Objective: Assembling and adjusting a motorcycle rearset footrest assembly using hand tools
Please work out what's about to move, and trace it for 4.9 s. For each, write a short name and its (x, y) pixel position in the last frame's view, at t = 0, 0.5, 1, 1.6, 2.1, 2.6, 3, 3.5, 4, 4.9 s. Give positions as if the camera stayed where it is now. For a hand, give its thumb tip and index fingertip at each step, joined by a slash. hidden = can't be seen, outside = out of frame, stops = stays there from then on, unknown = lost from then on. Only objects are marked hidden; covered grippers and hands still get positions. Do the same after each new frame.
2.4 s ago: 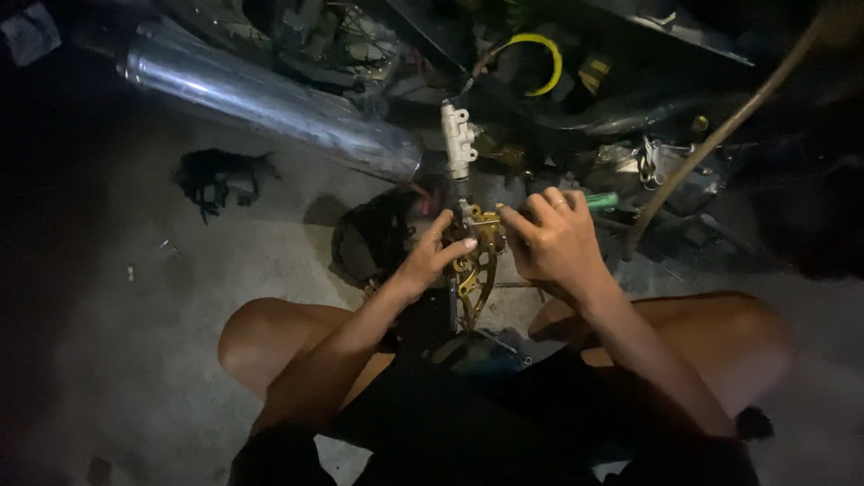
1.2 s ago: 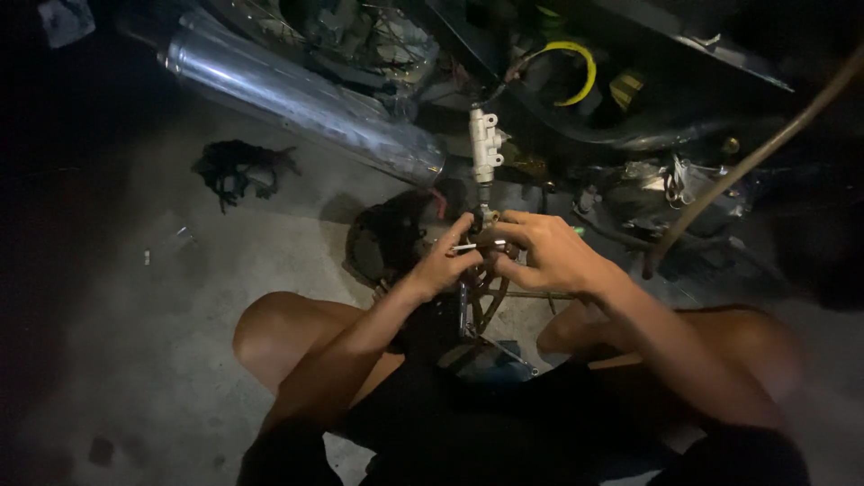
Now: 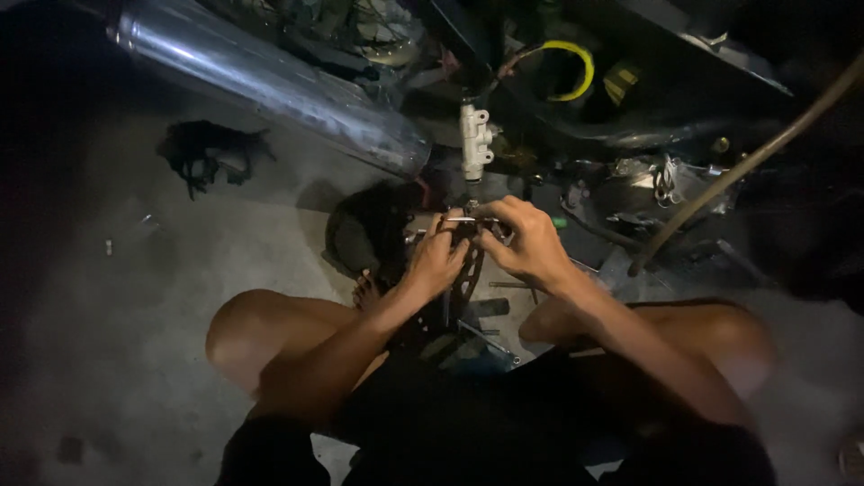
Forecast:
gold rearset footrest assembly: (466, 259) (461, 262) (467, 256) (458, 251) (440, 263) (449, 248) (445, 254) (461, 233) (466, 221) (457, 229)
green-handled screwdriver: (520, 223) (534, 160) (517, 223) (500, 285) stops
white brake master cylinder: (474, 140) (474, 140) (474, 140) (474, 138) (484, 143) (475, 117) stops
left hand: (465, 244)/(463, 214) (476, 242)/(466, 217) (469, 239)/(463, 207) (464, 231)/(457, 203) (443, 223)/(435, 217) (446, 208)/(444, 202) (433, 210)/(444, 226) (429, 204)/(449, 188) (440, 209)/(437, 247) (435, 216)/(454, 224)
right hand: (482, 233)/(474, 217) (542, 181)/(542, 164) (485, 267)/(484, 260) (488, 202)/(474, 197) (480, 210)/(486, 205) (493, 201)/(489, 187) (478, 282)/(468, 215) (493, 233)/(494, 203) (510, 218)/(506, 225) (506, 216)/(506, 201)

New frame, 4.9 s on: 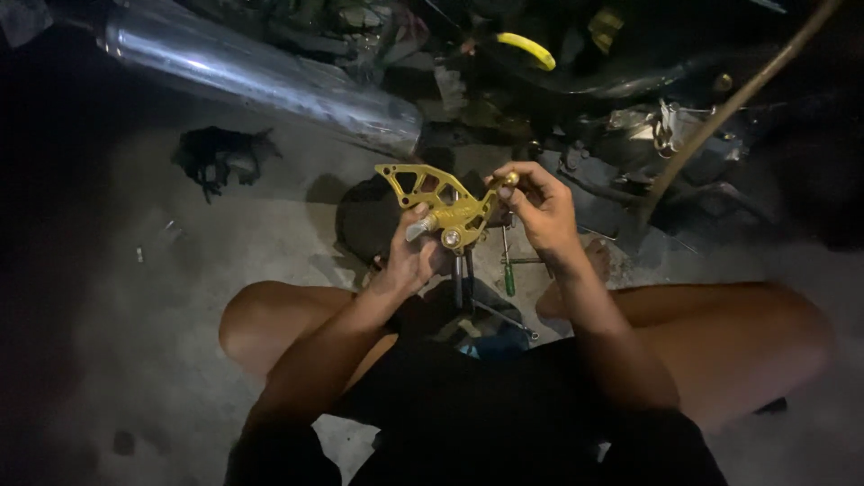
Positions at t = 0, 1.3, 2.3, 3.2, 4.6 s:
gold rearset footrest assembly: (445, 207) (437, 215) (395, 186) (380, 187) (405, 223)
left hand: (422, 195)/(443, 201) (423, 203)/(466, 211) (375, 187)/(420, 160) (393, 211)/(412, 146) (428, 253)/(417, 168)
right hand: (493, 188)/(493, 172) (501, 185)/(484, 184) (512, 244)/(520, 249) (500, 265)/(502, 267) (515, 235)/(518, 237)

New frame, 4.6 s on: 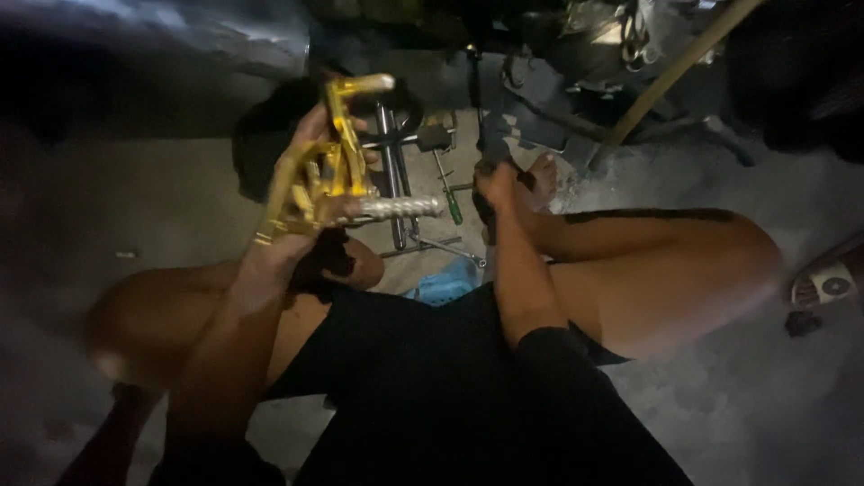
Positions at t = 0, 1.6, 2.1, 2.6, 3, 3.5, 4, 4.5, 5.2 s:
gold rearset footrest assembly: (331, 175) (291, 161) (283, 149) (314, 153) (294, 165) (287, 170) (316, 174) (297, 172) (304, 171)
silver L-shaped hex key: (544, 146) hidden hidden (436, 149) (364, 201) (371, 186) (398, 203) (388, 200) (374, 201)
left hand: (365, 213)/(338, 98) (255, 140)/(340, 106) (256, 128)/(324, 111) (312, 132)/(328, 108) (287, 148)/(301, 106) (272, 153)/(276, 88) (304, 166)/(284, 93) (283, 159)/(301, 108) (287, 151)/(321, 122)
right hand: (478, 160)/(482, 162) (532, 162)/(546, 166) (507, 136)/(518, 144) (451, 165)/(450, 144) (415, 213)/(401, 184) (411, 222)/(398, 169) (422, 228)/(414, 197) (419, 225)/(405, 192) (438, 226)/(389, 193)

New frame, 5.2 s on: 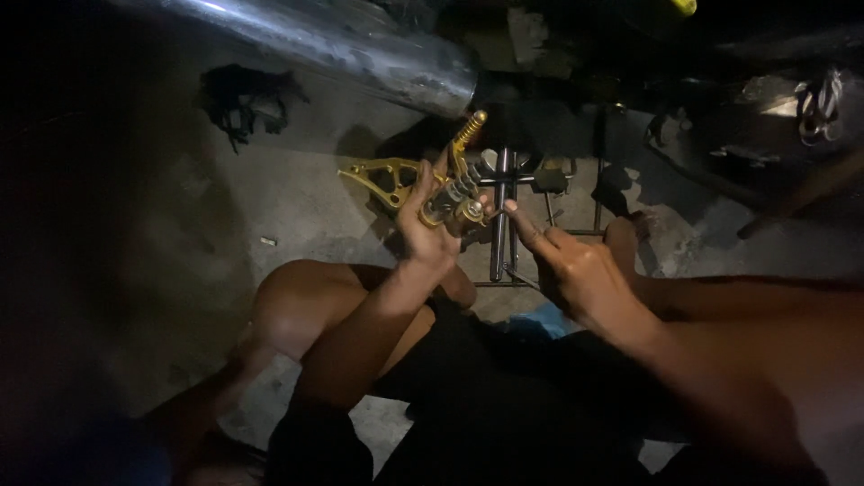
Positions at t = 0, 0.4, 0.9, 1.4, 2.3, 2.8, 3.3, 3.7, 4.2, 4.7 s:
gold rearset footrest assembly: (432, 185) (439, 181) (442, 190) (439, 210) (459, 203) (447, 185) (456, 120) (470, 78) (474, 56) (497, 67)
silver L-shaped hex key: (513, 212) (503, 230) (512, 235) (522, 236) (516, 233) (509, 208) (524, 164) (529, 137) (539, 111) (538, 130)
left hand: (424, 166)/(453, 146) (431, 154)/(477, 163) (436, 173)/(455, 130) (433, 214)/(421, 124) (450, 213)/(422, 125) (450, 169)/(431, 149) (466, 110)/(441, 61) (467, 66)/(477, 75) (486, 63)/(489, 58) (505, 63)/(501, 56)
right hand: (545, 248)/(508, 211) (544, 266)/(501, 225) (523, 240)/(505, 220) (517, 236)/(508, 229) (512, 243)/(521, 243) (517, 230)/(516, 209) (527, 187)/(538, 164) (532, 158)/(529, 137) (539, 135)/(539, 132) (535, 148)/(535, 154)

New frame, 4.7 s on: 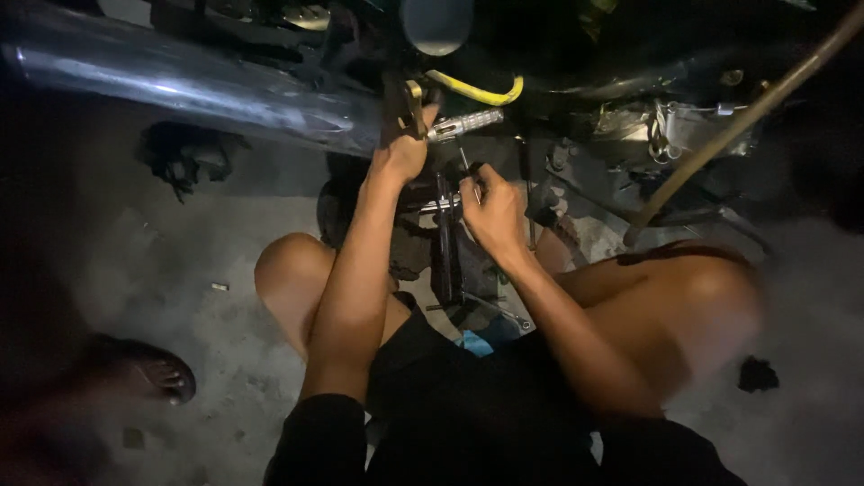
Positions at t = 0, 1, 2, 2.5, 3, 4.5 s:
gold rearset footrest assembly: (425, 115) (399, 171) (369, 212) (418, 244) (411, 234) (440, 243)
silver L-shaped hex key: (468, 167) (464, 215) (451, 245) (460, 266) (495, 221) (526, 189)
left hand: (431, 112)/(429, 105) (404, 156)/(398, 134) (355, 190)/(396, 173) (407, 232)/(442, 245) (396, 236)/(422, 156) (435, 238)/(468, 173)
right hand: (467, 184)/(470, 188) (464, 232)/(455, 208) (483, 267)/(454, 246) (488, 282)/(493, 269) (503, 208)/(520, 174) (520, 209)/(513, 198)

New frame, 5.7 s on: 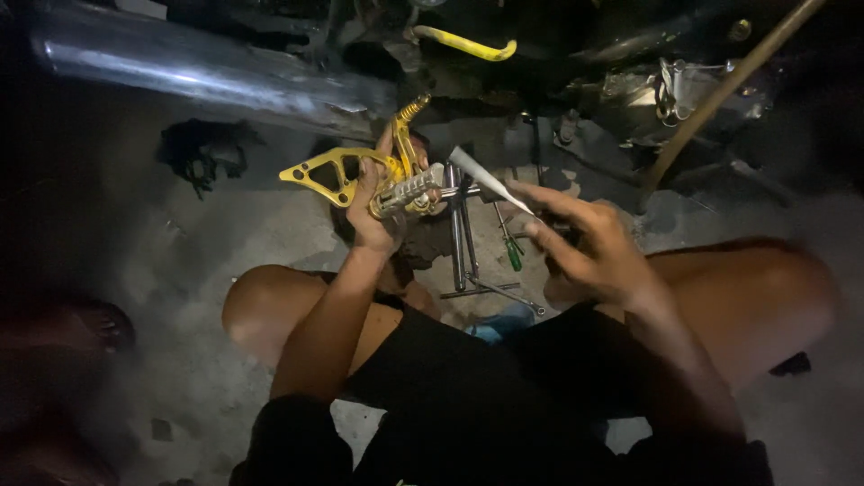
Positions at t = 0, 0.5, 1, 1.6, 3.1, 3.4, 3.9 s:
gold rearset footrest assembly: (378, 173) (394, 185) (398, 193) (431, 205) (392, 195) (373, 169) (377, 190)
silver L-shaped hex key: (499, 189) (507, 223) (508, 226) (520, 237) (492, 255) (551, 245) (469, 220)
left hand: (364, 154)/(396, 118) (396, 176)/(412, 117) (394, 210)/(419, 122) (444, 213)/(442, 139) (397, 184)/(424, 134) (335, 151)/(411, 152) (361, 165)/(404, 147)
right hand: (529, 235)/(518, 199) (530, 219)/(525, 231) (533, 220)/(527, 233) (511, 236)/(525, 258) (528, 259)/(524, 262) (531, 240)/(527, 217) (475, 230)/(480, 238)

